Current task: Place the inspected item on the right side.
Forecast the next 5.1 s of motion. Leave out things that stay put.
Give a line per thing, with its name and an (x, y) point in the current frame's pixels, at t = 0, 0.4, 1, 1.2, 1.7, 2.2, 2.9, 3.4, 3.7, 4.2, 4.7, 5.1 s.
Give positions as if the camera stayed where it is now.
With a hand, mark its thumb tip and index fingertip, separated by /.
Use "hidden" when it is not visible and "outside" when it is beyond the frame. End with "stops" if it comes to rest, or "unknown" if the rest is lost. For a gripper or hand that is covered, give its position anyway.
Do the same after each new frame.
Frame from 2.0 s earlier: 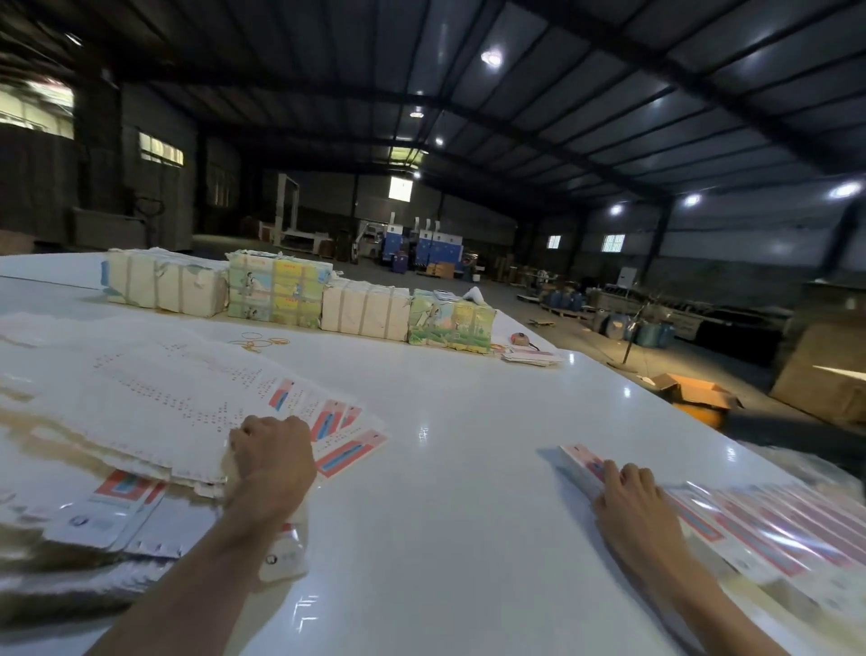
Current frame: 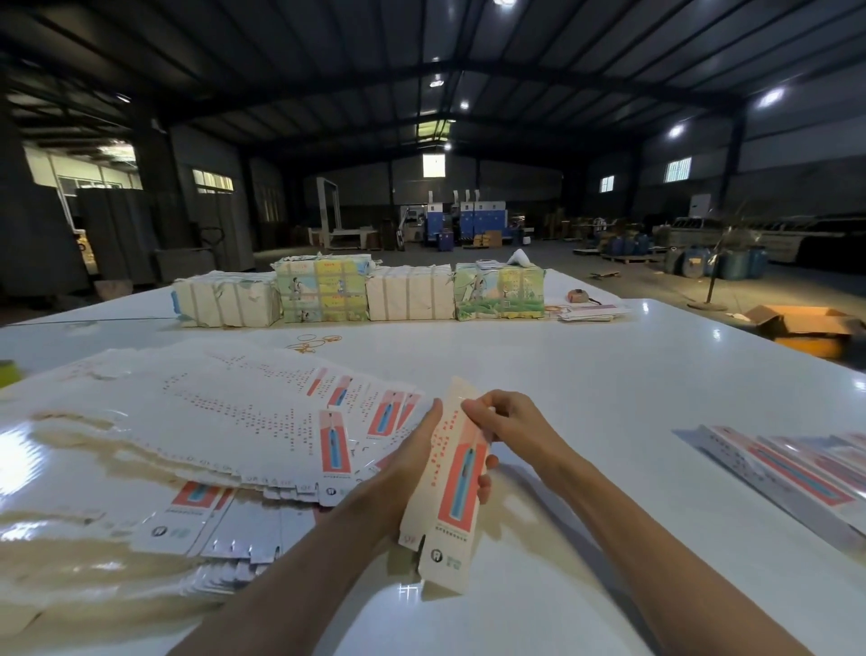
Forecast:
long white and red toothbrush box: (452, 484) (453, 481) (449, 475) (438, 465) (471, 468) (457, 470) (444, 486) (438, 486) (436, 485) (436, 487) (434, 491) (445, 490)
right hand: (464, 401)/(472, 424) (475, 392)/(471, 427) (476, 386)/(468, 422) (467, 391)/(467, 383) (479, 382)/(491, 377) (470, 391)/(470, 376) (492, 394)/(480, 390) (487, 387)/(473, 394) (486, 402)/(477, 399) (483, 400)/(468, 401) (478, 408)/(467, 401) (481, 410)/(471, 406)

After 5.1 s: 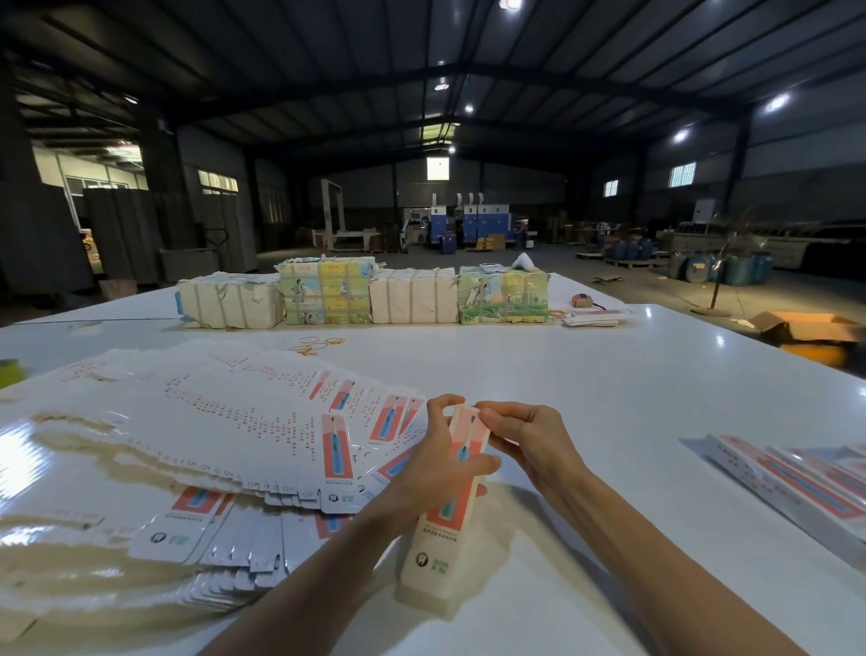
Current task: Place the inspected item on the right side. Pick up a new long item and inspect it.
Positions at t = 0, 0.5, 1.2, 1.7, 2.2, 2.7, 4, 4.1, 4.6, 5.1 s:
long white and red toothbrush box: (449, 498) (425, 448) (733, 497) (787, 516) (768, 484) stops
long white and red toothbrush box: (334, 456) (334, 456) hidden hidden (348, 462) (364, 469) (461, 488) (466, 484) (462, 485) (451, 454)
left hand: (499, 455)/(461, 399) (429, 415)/(394, 391) (367, 447)/(354, 435) (386, 443)/(357, 444) (385, 450)/(349, 408) (391, 468)/(354, 435) unknown
right hand: (485, 416)/(476, 412) (416, 473)/(428, 417) (685, 473)/(689, 439) (705, 466)/(715, 434) (457, 447)/(452, 439) (461, 457)/(452, 448) (487, 406)/(487, 436) (492, 399)/(490, 434) (489, 402)/(486, 436) (480, 394)/(492, 373)

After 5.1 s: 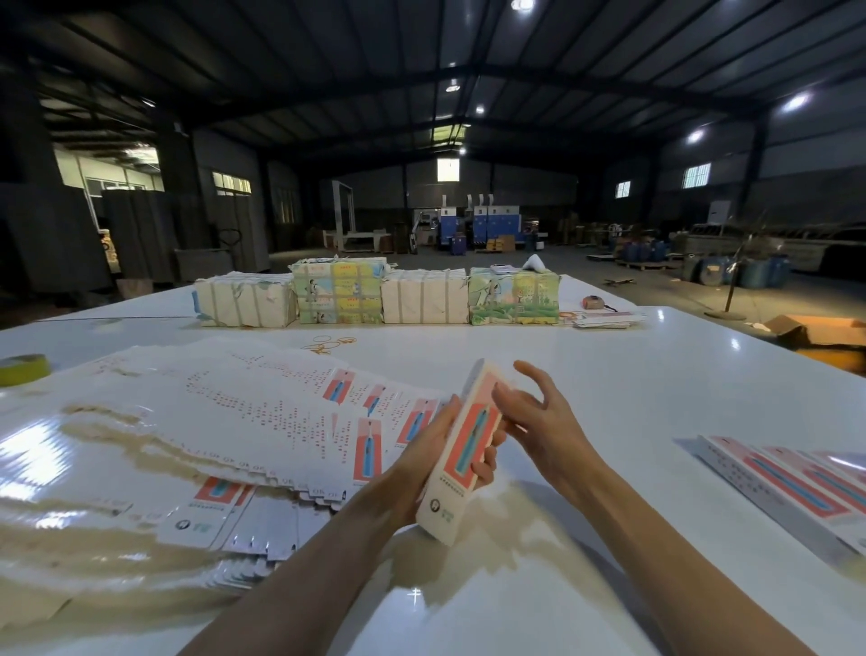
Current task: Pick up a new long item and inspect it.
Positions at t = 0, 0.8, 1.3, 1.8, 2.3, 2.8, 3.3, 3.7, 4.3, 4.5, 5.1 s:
long white and red toothbrush box: (464, 450) (484, 459) (474, 473) (466, 486) (460, 479) (462, 493) (461, 494) (465, 502) stops
left hand: (478, 399)/(497, 427) (515, 447)/(480, 379) (508, 457)/(473, 378) (512, 460)/(485, 392) (506, 452)/(479, 388) (515, 464)/(486, 395) (513, 472)/(493, 391) (519, 475)/(498, 398) (518, 470)/(495, 399) (524, 473)/(498, 398) (510, 462)/(493, 408)
right hand: (492, 393)/(504, 372) (490, 399)/(513, 369) (482, 404)/(496, 382) (515, 391)/(499, 397) (513, 393)/(495, 381) (514, 385)/(494, 399) (506, 410)/(496, 407) (509, 423)/(499, 419) (509, 423)/(500, 418) (508, 424)/(500, 417) (500, 414)/(490, 414)

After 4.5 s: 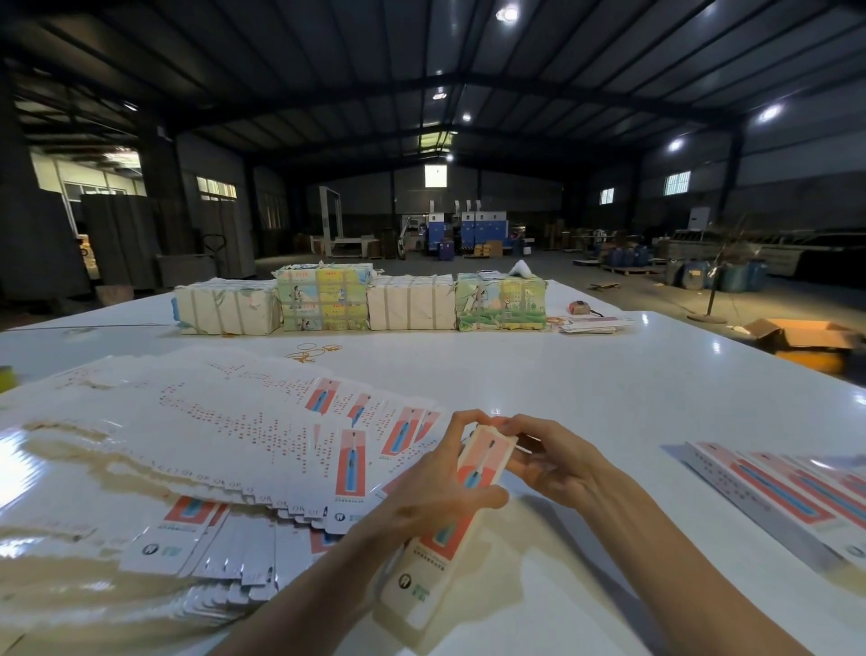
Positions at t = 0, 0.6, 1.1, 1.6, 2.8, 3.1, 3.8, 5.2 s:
long white and red toothbrush box: (451, 519) (444, 520) (438, 516) (447, 521) (459, 518) (462, 519) (472, 519) (471, 530)
left hand: (511, 486)/(484, 409) (496, 474)/(479, 418) (466, 415)/(459, 405) (458, 415)/(454, 402) (456, 410)/(451, 401) (452, 407)/(450, 405) (452, 410)/(454, 408) (457, 412)/(460, 415)
right hand: (494, 435)/(486, 428) (487, 424)/(476, 424) (474, 421)/(466, 417) (473, 417)/(465, 416) (477, 417)/(474, 423) (478, 415)/(476, 412) (481, 415)/(472, 425) (482, 413)/(472, 427)

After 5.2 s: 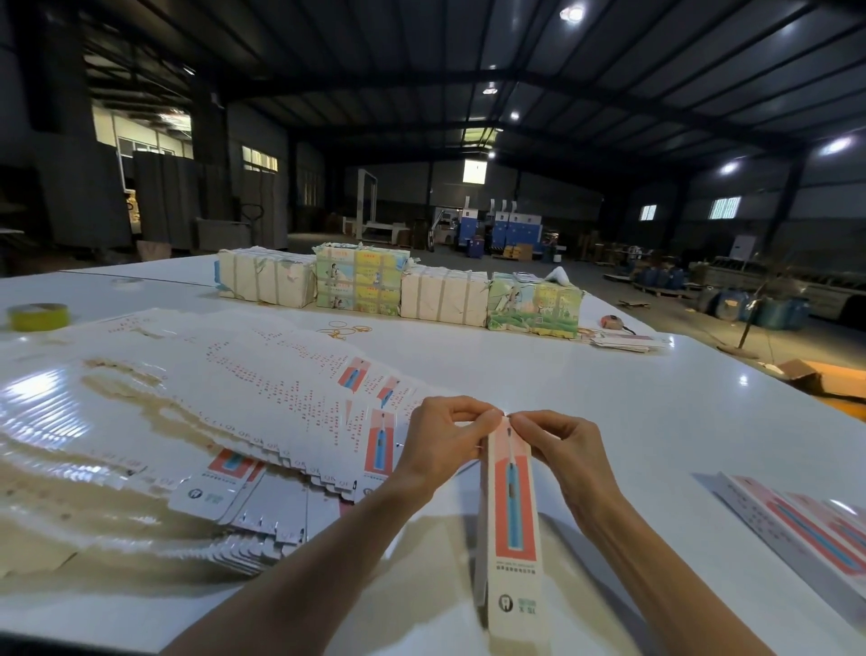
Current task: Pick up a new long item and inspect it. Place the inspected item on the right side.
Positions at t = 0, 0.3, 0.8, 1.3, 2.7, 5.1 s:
long white and red toothbrush box: (511, 523) (527, 498) (536, 478) (765, 536) (807, 531) (807, 531)
long white and red toothbrush box: (376, 453) (376, 453) (376, 453) (367, 454) (487, 492) (486, 476)
left hand: (495, 407)/(497, 412) (477, 416)/(476, 418) (478, 416)/(475, 419) (405, 435)/(379, 422) (511, 401)/(512, 435) unknown
right hand: (521, 412)/(509, 424) (505, 418)/(510, 412) (518, 487)/(531, 455) (728, 517)/(731, 481) (498, 419)/(506, 419) (506, 402)/(505, 397)

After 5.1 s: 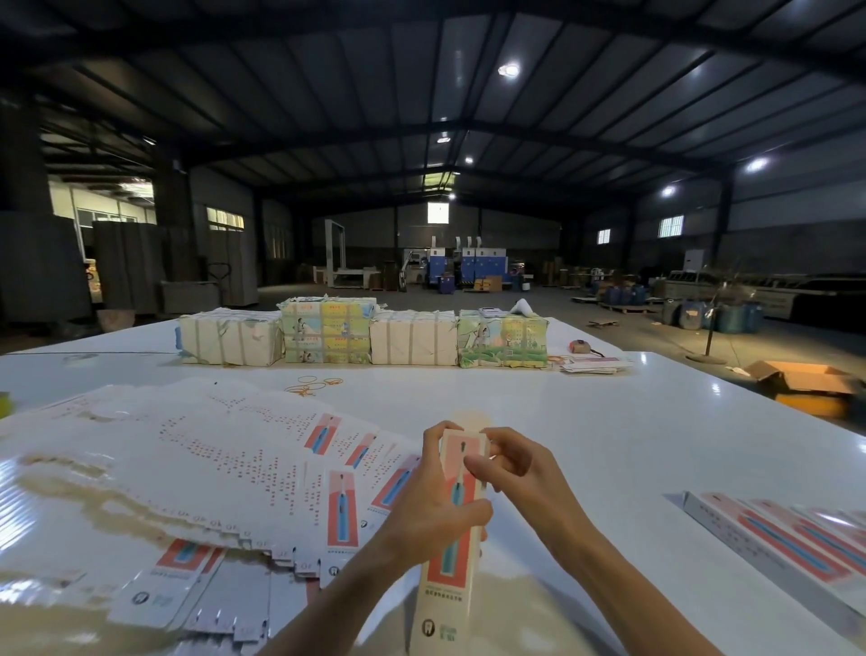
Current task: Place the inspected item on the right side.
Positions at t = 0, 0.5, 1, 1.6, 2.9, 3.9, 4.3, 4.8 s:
long white and red toothbrush box: (453, 534) (453, 541) (443, 539) (443, 549) (433, 552) (454, 508) (665, 550) (814, 592)
right hand: (471, 449)/(470, 444) (498, 443)/(485, 455) (498, 440)/(471, 439) (490, 451)/(478, 455) (479, 457)/(472, 453) (434, 514)/(455, 479) (627, 518)/(637, 490) (774, 556)/(791, 535)

